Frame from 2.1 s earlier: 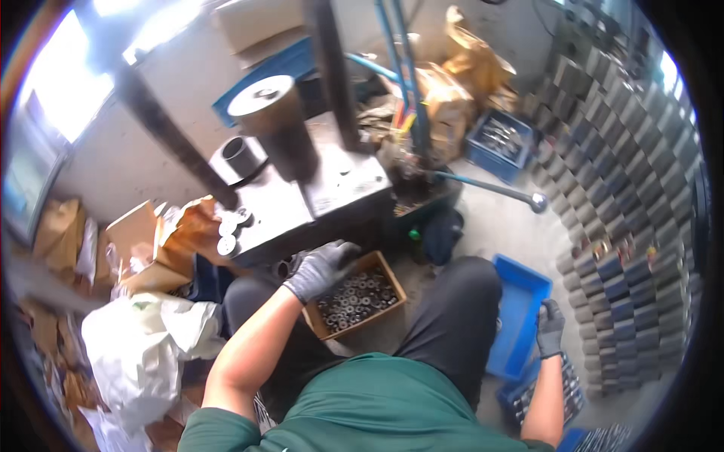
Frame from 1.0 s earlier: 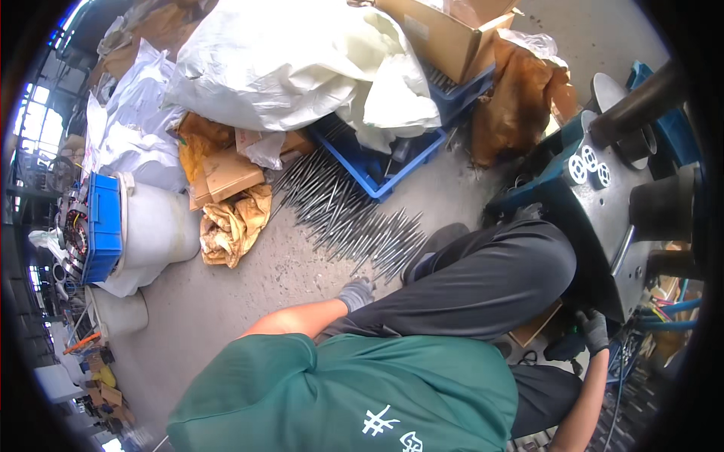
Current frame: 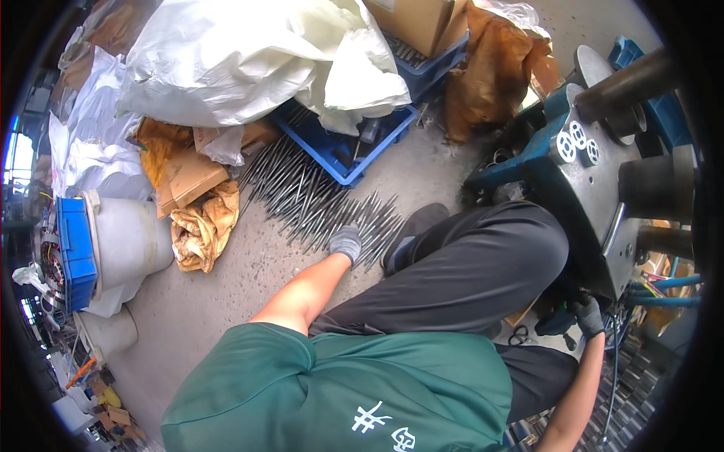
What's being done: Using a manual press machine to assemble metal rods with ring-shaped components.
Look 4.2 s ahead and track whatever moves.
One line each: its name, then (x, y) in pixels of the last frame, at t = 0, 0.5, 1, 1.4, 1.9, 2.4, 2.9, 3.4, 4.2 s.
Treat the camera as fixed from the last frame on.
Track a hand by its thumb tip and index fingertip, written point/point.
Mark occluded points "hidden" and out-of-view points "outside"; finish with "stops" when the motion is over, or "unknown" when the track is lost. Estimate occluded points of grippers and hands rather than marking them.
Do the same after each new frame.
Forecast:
bunch of thin metal rods: hidden hidden hidden (366, 206) (357, 202) (375, 203) (367, 203) (434, 188) (599, 159)
left hand: (356, 235)/(353, 230) (355, 243)/(350, 232) (371, 225)/(360, 215) (368, 223)/(359, 210) (358, 201)/(365, 197) (373, 195)/(389, 196) (387, 199)/(397, 203) (376, 201)/(382, 204) (592, 161)/(592, 164)
right hand: (573, 305)/(570, 296) (574, 308)/(571, 306) (571, 307)/(568, 303) (572, 313)/(568, 308) (563, 304)/(560, 296) (560, 313)/(557, 308) (552, 313)/(554, 303) (563, 312)/(562, 302) (564, 295)/(560, 292)

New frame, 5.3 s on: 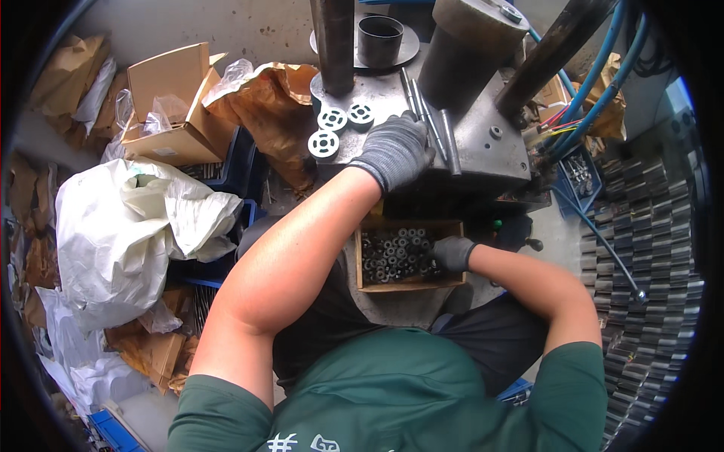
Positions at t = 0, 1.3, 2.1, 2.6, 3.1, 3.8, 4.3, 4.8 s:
bunch of thin metal rods: (420, 111) (421, 110) (417, 112) (415, 116) (421, 111) (429, 125) stops
single thin metal rod: hidden hidden hidden hidden hidden (418, 97) (460, 137) (485, 166)
small metal ring: hidden hidden hidden hidden hidden (496, 150) (506, 142) (507, 139)
left hand: (428, 149)/(413, 134) (433, 151)/(426, 140) (430, 157)/(420, 147) (422, 170)/(426, 154) (428, 158)/(437, 144) (426, 116)/(413, 99) (458, 170)/(454, 160) (468, 205)/(456, 184)
right hand: (438, 264)/(430, 257) (396, 273)/(401, 265) (392, 278)/(394, 268) (400, 276)/(396, 266) (480, 227)/(471, 214) (499, 156)/(500, 141) (518, 142)/(510, 129) (517, 149)/(512, 129)

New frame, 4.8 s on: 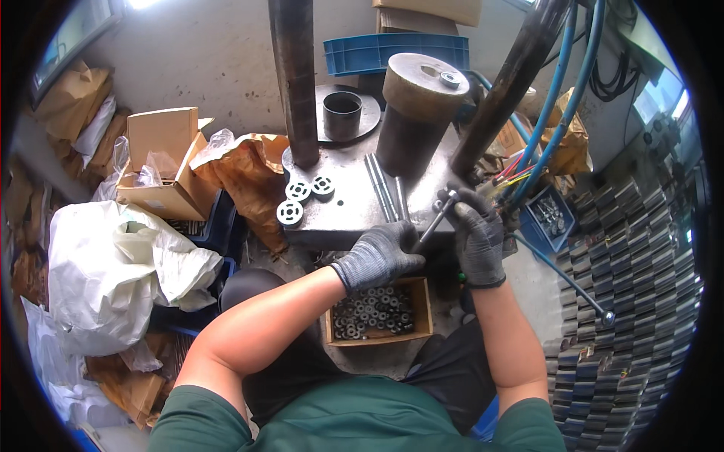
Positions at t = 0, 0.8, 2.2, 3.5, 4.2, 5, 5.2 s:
thick metal sleeve tube: (402, 201) (402, 201) (402, 201) (412, 204) (407, 199) (437, 179) (420, 185)
single thin metal rod: (436, 224) (428, 231) (307, 179) (426, 267) (420, 255) (432, 254) (409, 247)
round slotted metal rotor: (290, 212) (290, 212) (301, 207) (437, 322) (430, 291) (432, 276) (408, 265)
small metal ring: (454, 197) (441, 211) hidden (429, 278) (419, 246) (433, 241) (410, 238)
left hand: (421, 260)/(411, 242) (420, 253)/(418, 233) (300, 195)/(295, 194) (443, 303)/(438, 312) (433, 278)/(428, 277) (433, 270)/(434, 259) (414, 258)/(419, 248)
right hand: (463, 204)/(458, 186) (447, 207)/(431, 201) (293, 180)/(298, 183) (579, 259)/(573, 245) (592, 267)/(591, 259) (595, 260)/(595, 253) (577, 276)/(582, 262)

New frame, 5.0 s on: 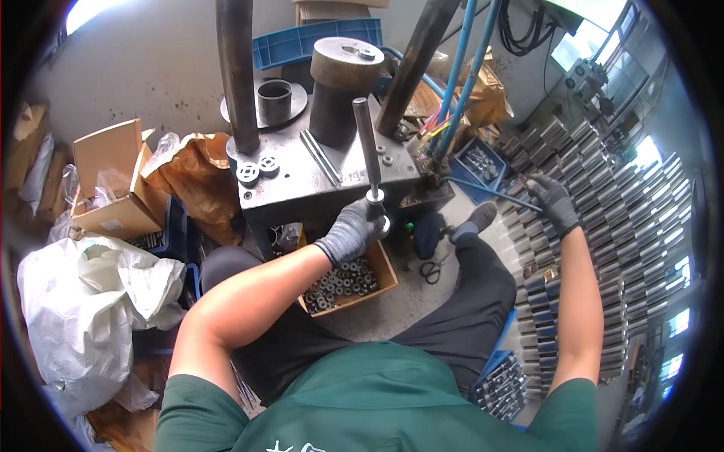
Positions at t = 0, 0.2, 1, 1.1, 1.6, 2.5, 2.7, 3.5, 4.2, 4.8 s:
blue press lever with ball knob: (497, 194) (488, 192) (495, 194) (495, 191) (495, 191) (486, 207) (486, 214) (486, 212) (488, 206) (496, 180)
thick metal sleeve tube: (366, 141) (353, 148) outside outside outside outside outside outside stops
single thin metal rod: (377, 207) (355, 205) hidden hidden hidden hidden hidden hidden hidden hidden
round slotted metal rotor: (381, 225) (357, 219) (319, 52) (306, 53) (324, 53) (337, 51) (349, 52) stops
small metal ring: (374, 195) (354, 196) (307, 40) (302, 26) (324, 20) hidden hidden hidden hidden hidden
left hand: (381, 221)/(380, 211) (361, 213)/(364, 203) (321, 35)/(319, 34) (315, 36)/(314, 33) (333, 36)/(324, 33) (348, 9)/(344, 7) (356, 7)/(355, 10) (360, 6)/(360, 10) (350, 12)/(357, 12) (350, 14)/(353, 13)
right hand: (527, 180)/(527, 177) (513, 197)/(516, 186) (499, 204)/(501, 197) (500, 203)/(501, 196) (501, 213)/(498, 202) (497, 254)/(498, 246) (496, 267)/(502, 263) (502, 255)/(506, 255) (512, 237)/(512, 230) (532, 168)/(529, 151)

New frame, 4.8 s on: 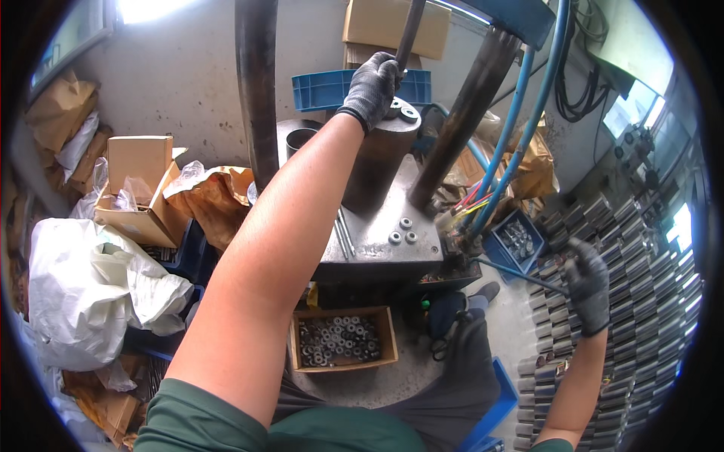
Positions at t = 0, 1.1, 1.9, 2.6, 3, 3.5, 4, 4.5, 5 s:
blue press lever with ball knob: (525, 277) (513, 305) (512, 306) (537, 250) (533, 245) (539, 253) (504, 289) (551, 324) (551, 324)
thick metal sleeve tube: (409, 32) (406, 38) (406, 37) (408, 38) (405, 39) (411, 40) (416, 38) stops
small metal ring: (395, 237) (395, 237) (395, 237) (395, 237) (395, 237) (395, 237) (395, 237) (400, 239) (429, 124)
left hand: (393, 65)/(399, 65) (390, 69)/(402, 69) (390, 71)/(403, 72) (391, 69)/(404, 69) (377, 60)/(381, 58) (388, 63)/(388, 59) (416, 69)/(400, 71) stops
right hand: (568, 266)/(568, 246) (522, 354)/(520, 344) (521, 356)/(519, 343) (586, 191)/(587, 190) (580, 183)/(580, 188) (585, 200)/(585, 202) (527, 323)/(529, 307) (400, 244)/(402, 236) (424, 133)/(430, 123)

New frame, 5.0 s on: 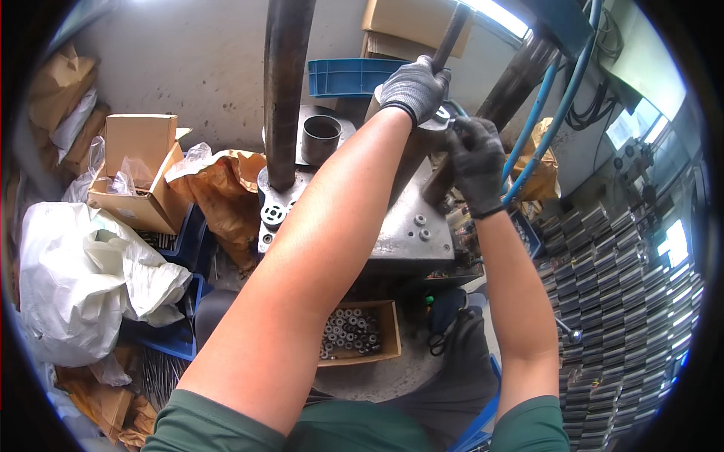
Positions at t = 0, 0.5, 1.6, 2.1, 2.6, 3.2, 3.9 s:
blue press lever with ball knob: (557, 321) (557, 321) hidden (553, 305) (565, 266) (545, 286) (544, 294)
thick metal sleeve tube: (450, 38) (445, 37) (399, 17) (434, 15) (428, 16) (445, 17) (461, 24)
small metal ring: (455, 124) hidden (434, 112) stops
left hand: (445, 72)/(429, 71) (442, 75)/(427, 73) (431, 50)/(422, 57) (446, 53)/(430, 55) (445, 54)/(429, 55) (452, 54)/(432, 56) (460, 60)/(441, 59)
right hand: (447, 133)/(453, 123) (429, 108)/(432, 102) (436, 118)/(434, 110) (543, 318)/(544, 309) (574, 211)/(582, 199) (560, 278)/(561, 264) (533, 323)/(531, 310)

